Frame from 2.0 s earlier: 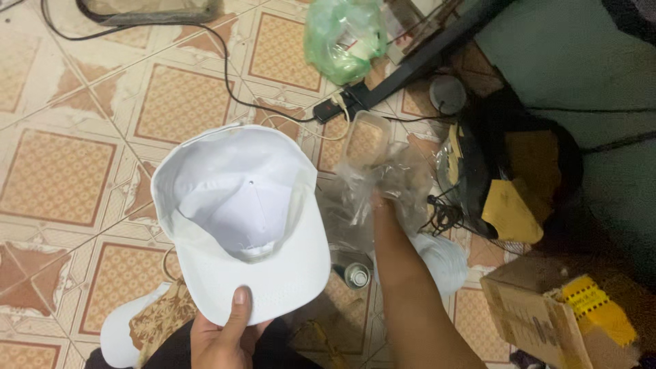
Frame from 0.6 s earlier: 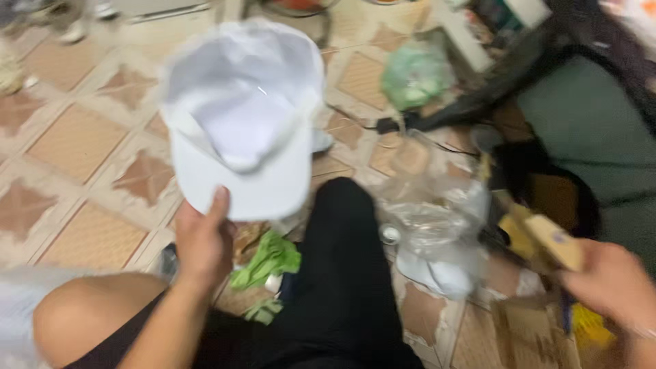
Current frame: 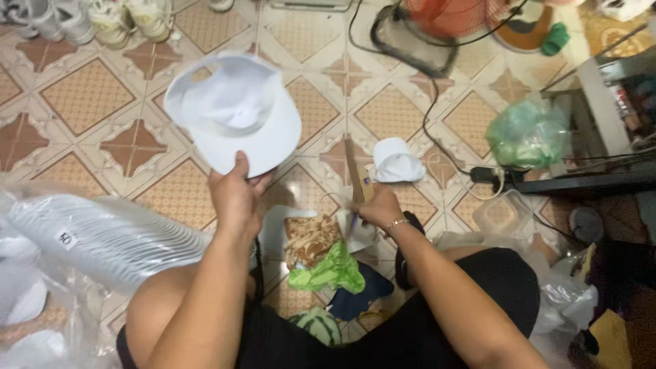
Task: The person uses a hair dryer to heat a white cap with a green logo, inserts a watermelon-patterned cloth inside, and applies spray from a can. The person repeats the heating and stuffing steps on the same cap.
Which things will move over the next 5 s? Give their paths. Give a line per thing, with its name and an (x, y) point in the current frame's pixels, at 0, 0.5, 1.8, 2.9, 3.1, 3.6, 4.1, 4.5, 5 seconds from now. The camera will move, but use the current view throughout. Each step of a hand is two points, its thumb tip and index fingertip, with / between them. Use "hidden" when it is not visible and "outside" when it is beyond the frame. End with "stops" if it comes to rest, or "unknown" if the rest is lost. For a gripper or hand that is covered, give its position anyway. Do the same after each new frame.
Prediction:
white cap with green logo: (236, 113) (323, 136) outside outside outside (408, 364) (401, 362) outside outside
brown cardboard insert: (358, 179) (439, 168) outside outside (367, 368) (379, 365) (371, 356) outside outside
left hand: (240, 152)/(236, 142) (281, 162)/(287, 161) outside outside outside outside outside outside outside/(350, 351)
right hand: (350, 207)/(364, 192) (423, 171)/(427, 170) outside/(364, 350) outside outside outside/(380, 366) outside/(375, 364) outside outside

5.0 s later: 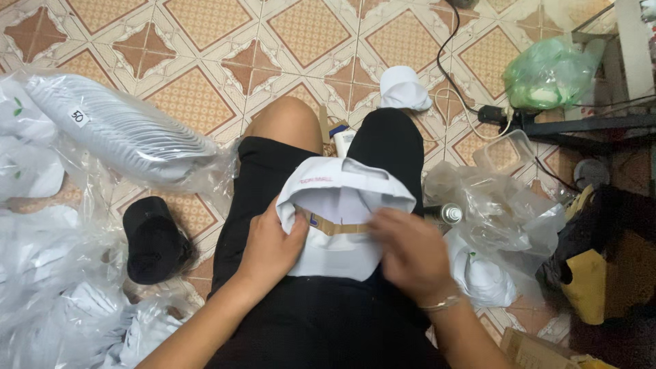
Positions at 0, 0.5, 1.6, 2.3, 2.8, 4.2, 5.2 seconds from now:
white cap with green logo: (341, 213) (347, 213) (334, 213) (326, 219) (312, 212) (210, 215) (220, 213)
brown cardboard insert: (338, 225) (342, 224) (352, 227) (345, 229) (320, 226) (211, 229) (225, 225)
spray can: (445, 213) (445, 213) (443, 211) (441, 222) (545, 308) (239, 244) (249, 233)
left hand: (302, 212)/(300, 192) (312, 211)/(307, 185) (345, 241)/(332, 238) (329, 239)/(333, 236) (293, 230)/(279, 210) (177, 257)/(158, 233) (188, 250)/(167, 227)
right hand: (387, 227)/(382, 217) (372, 221)/(395, 201) (450, 216)/(458, 216) (434, 217)/(461, 217) (635, 341)/outside (235, 246)/(228, 193) (249, 234)/(243, 187)

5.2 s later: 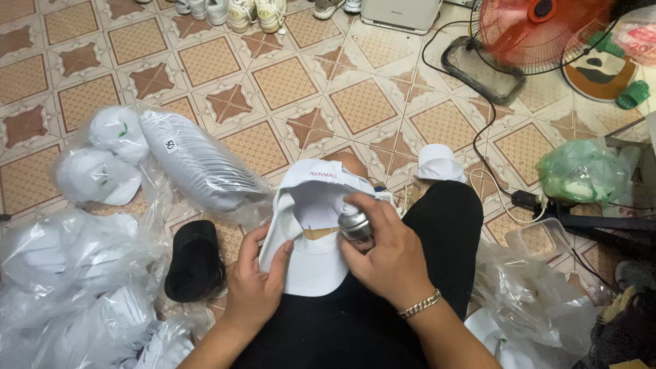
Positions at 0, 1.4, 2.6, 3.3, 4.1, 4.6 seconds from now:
white cap with green logo: (316, 223) (332, 190) (262, 183) (263, 184) (264, 182) (268, 179)
spray can: (357, 229) (363, 274) (335, 237) (348, 196) (339, 213) (323, 213)
left hand: (288, 247)/(275, 228) (312, 260)/(311, 239) (254, 217)/(256, 178) (251, 223)/(256, 184) (277, 244)/(283, 225) (289, 247)/(294, 205)
right hand: (343, 239)/(349, 200) (360, 281)/(351, 190) (326, 241)/(342, 199) (329, 221)/(347, 174) (324, 218)/(337, 160) (313, 228)/(316, 174)

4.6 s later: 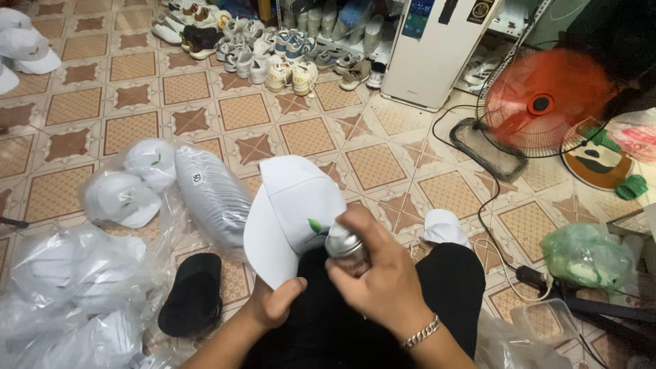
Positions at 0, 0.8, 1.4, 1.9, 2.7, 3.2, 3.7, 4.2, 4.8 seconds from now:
white cap with green logo: (292, 217) (291, 221) (245, 206) (387, 280) (396, 299) (384, 307) (395, 316) (393, 318) (389, 293)
brown cardboard insert: hidden hidden hidden hidden (393, 301) (388, 305) (399, 316) (396, 319) hidden
spray can: (347, 249) (345, 266) (566, 365) outside outside stops
left hand: (302, 283)/(311, 245) (304, 277)/(305, 277) (273, 267)/(265, 274) outside/(399, 295) (351, 280)/(365, 257) (349, 304)/(368, 286) (381, 312)/(387, 294) (378, 315)/(400, 299) (406, 298)/(406, 306)
right hand: (330, 265)/(340, 217) (327, 278)/(342, 237) (543, 350)/(614, 355) outside (449, 302)/(450, 280) (437, 314)/(415, 292) (456, 341)/(424, 296) (427, 333)/(454, 304) (387, 366)/(419, 336)

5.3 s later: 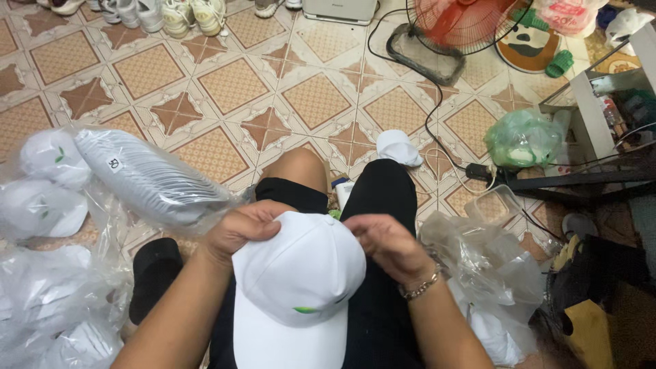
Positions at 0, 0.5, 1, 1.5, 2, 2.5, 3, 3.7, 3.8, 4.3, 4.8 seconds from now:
white cap with green logo: (297, 282) (336, 283) (336, 285) (360, 237) (448, 76) (413, 104) (397, 127) (404, 133) stops
white cap with green logo: hidden hidden hidden (294, 188) (294, 188) (294, 188) (294, 188) (294, 186) (292, 188) (300, 187) (342, 159)
left hand: (274, 226)/(306, 227) (263, 222)/(303, 230) (272, 248)/(308, 246) (340, 186)/(361, 195) (295, 94)/(303, 99) (297, 124)/(306, 127) (305, 114)/(312, 119) (289, 184)/(281, 182) (287, 192)/(276, 187) (297, 180)/(294, 175) (338, 191)/(344, 157)
right hand: (372, 230)/(344, 225) (406, 234)/(380, 238) (400, 261)/(365, 257) (410, 222)/(383, 225) (489, 82)/(471, 80) (428, 112)/(422, 109) (412, 137)/(405, 138) (458, 204)/(469, 186) (469, 230)/(480, 215) (474, 215)/(478, 210) (398, 200)/(393, 186)

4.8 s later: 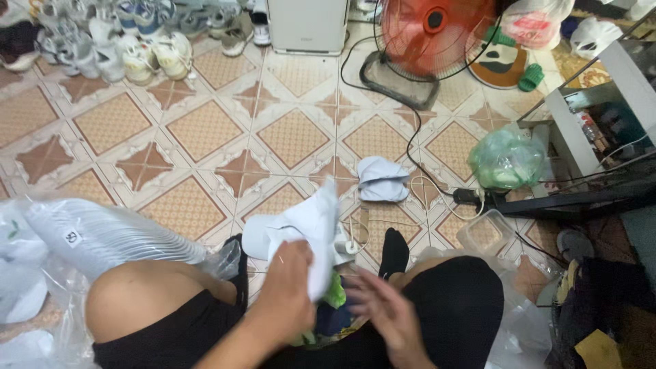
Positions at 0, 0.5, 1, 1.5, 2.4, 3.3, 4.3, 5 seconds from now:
white cap with green logo: (311, 236) (320, 330) (343, 289) (310, 176) (242, 188) (296, 329) (315, 300) (273, 354)
watermelon-patterned plush: hidden hidden hidden hidden (291, 347) outside outside outside
left hand: (306, 287)/(308, 250) (305, 347)/(299, 313) (265, 305)/(270, 281) (238, 197)/(241, 203) (229, 204)/(222, 199) (264, 356)/(269, 339) (257, 359)/(256, 342) (259, 359)/(259, 351)
right hand: (371, 297)/(366, 271) (343, 341)/(338, 323) (390, 303)/(392, 286) (320, 207)/(321, 204) (297, 357)/(283, 331) (396, 365)/(345, 302) (354, 362)/(332, 330) (408, 365)/(415, 326)

